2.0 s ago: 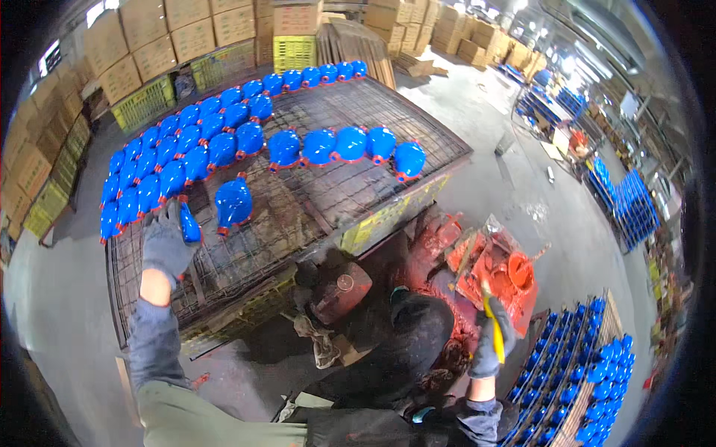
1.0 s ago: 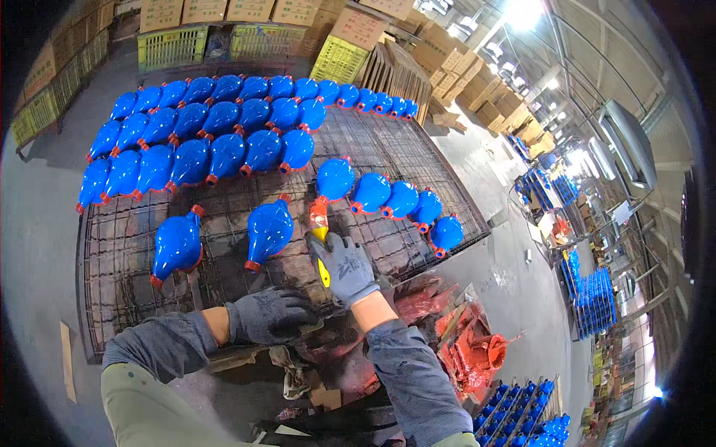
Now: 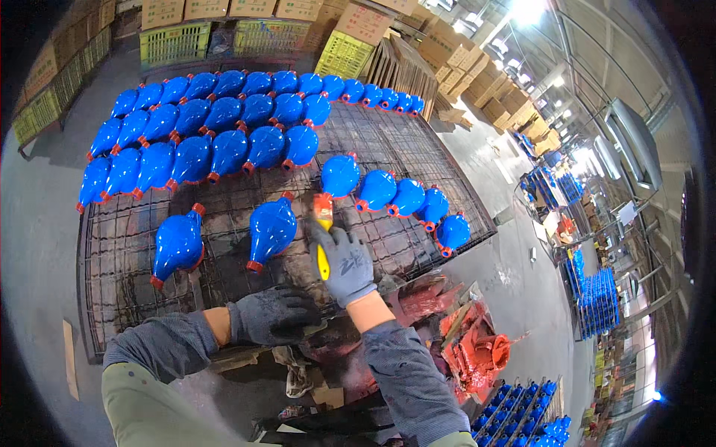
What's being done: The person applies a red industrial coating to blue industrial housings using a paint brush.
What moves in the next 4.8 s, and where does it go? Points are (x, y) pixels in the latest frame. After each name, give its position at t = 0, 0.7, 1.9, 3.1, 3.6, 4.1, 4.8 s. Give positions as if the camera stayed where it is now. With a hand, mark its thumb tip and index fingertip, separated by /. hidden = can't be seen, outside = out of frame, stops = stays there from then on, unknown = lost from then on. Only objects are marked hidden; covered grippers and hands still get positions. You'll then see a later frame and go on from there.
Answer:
yellow-handled paint brush: (323, 231) (320, 234) (318, 236) outside outside hidden hidden
left hand: (299, 337)/(318, 320) (297, 337)/(318, 318) (294, 336)/(312, 319) (375, 372)/(385, 363) (395, 413)/(402, 404) (374, 394)/(371, 393) outside
right hand: (320, 257)/(312, 227) (321, 257)/(315, 229) (321, 262)/(318, 233) outside outside unknown

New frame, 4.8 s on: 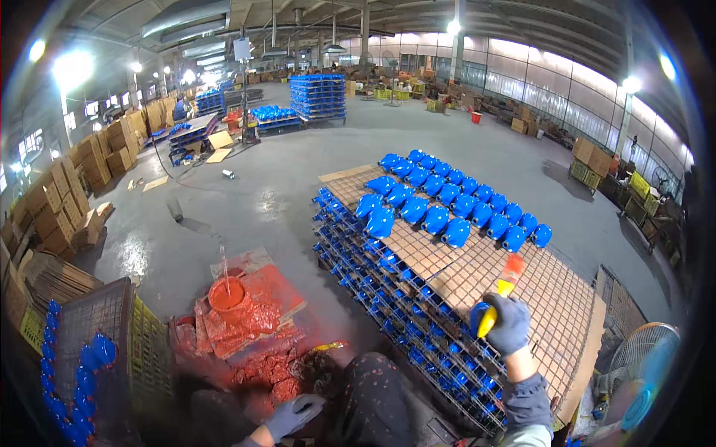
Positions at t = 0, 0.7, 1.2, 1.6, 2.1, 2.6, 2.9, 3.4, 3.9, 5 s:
yellow-handled paint brush: (501, 293) (353, 333) (254, 294) (249, 287) (267, 288) (265, 309) (266, 310) (259, 312) (258, 314) (270, 298)
blue metal housing: (482, 318) (222, 351) (152, 328) (144, 329) (165, 324) (216, 326) (223, 325) (217, 323) (217, 324) (263, 373)
left hand: (318, 412)/(321, 404) (177, 325)/(216, 319) (137, 343)/(144, 319) (130, 348)/(143, 322) (156, 342)/(163, 324) (244, 355)/(204, 322) (249, 356)/(213, 323) (241, 347)/(205, 322) (200, 326)/(225, 316) (239, 366)/(287, 367)
right hand: (481, 313)/(486, 300) (353, 349)/(345, 331) (254, 296)/(254, 287) (244, 285)/(247, 281) (269, 282)/(266, 283) (270, 302)/(267, 298) (266, 304)/(262, 306) (258, 307)/(261, 308) (254, 314)/(263, 311) (283, 291)/(265, 286)

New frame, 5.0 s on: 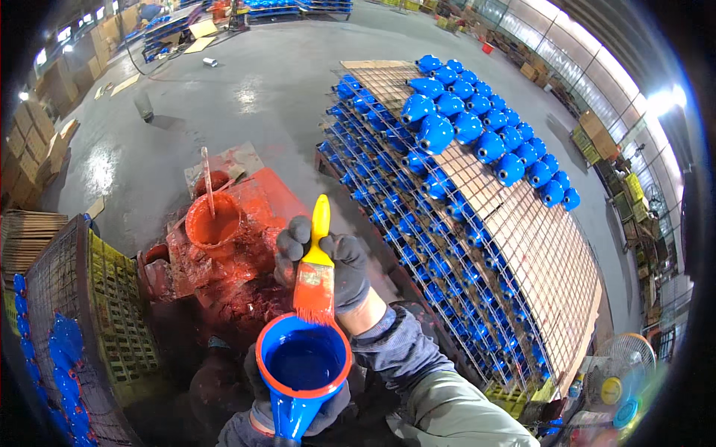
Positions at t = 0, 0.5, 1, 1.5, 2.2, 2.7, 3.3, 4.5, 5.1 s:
yellow-handled paint brush: (318, 255) (338, 240) (306, 281) (339, 247) (308, 283) (327, 242) (318, 257) (246, 215) (289, 214)
blue metal housing: (302, 369) (253, 300) (245, 298) (226, 298) (240, 296) (238, 294) (269, 301) (163, 318) (153, 317)
left hand: (253, 346)/(331, 349) (207, 312)/(249, 278) (213, 311)/(239, 276) (182, 311)/(220, 271) (197, 302)/(235, 271) (242, 303)/(214, 275) (292, 315)/(244, 281) (122, 340)/(134, 299) (131, 337)/(134, 303)
right hand: (342, 242)/(306, 233) (351, 229)/(328, 228) (311, 279)/(303, 270) (362, 236)/(333, 235) (309, 276)/(304, 273) (342, 226)/(321, 224) (301, 254)/(302, 249) (247, 214)/(246, 206) (294, 201)/(288, 205)

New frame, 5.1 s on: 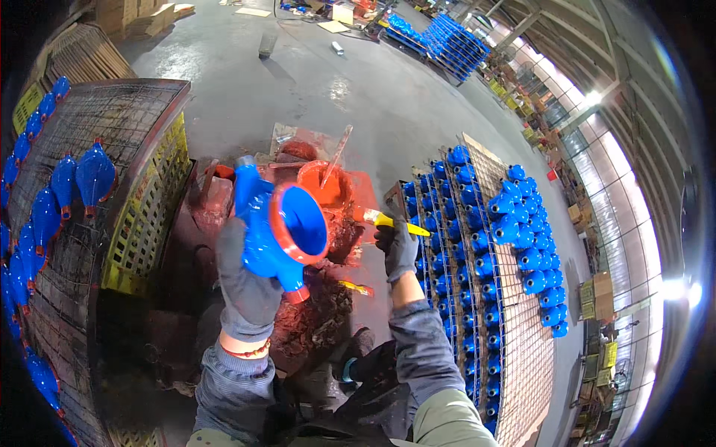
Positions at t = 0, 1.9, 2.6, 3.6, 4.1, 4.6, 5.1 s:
yellow-handled paint brush: (388, 222) (427, 245) (391, 340) (450, 367) (432, 349) (415, 314) (409, 341)
blue metal housing: (277, 231) (361, 260) (342, 248) (371, 335) (359, 298) (351, 296) (343, 292)
left hand: (234, 234)/(253, 204) (329, 247)/(365, 247) (312, 236)/(341, 231) (365, 357)/(375, 339) (354, 319)/(362, 279) (355, 316)/(365, 273) (347, 318)/(323, 259)
right hand: (402, 216)/(388, 215) (443, 247)/(423, 246) (379, 342)/(390, 329) (455, 368)/(445, 356) (435, 350)/(432, 341) (414, 308)/(416, 302) (417, 344)/(416, 337)

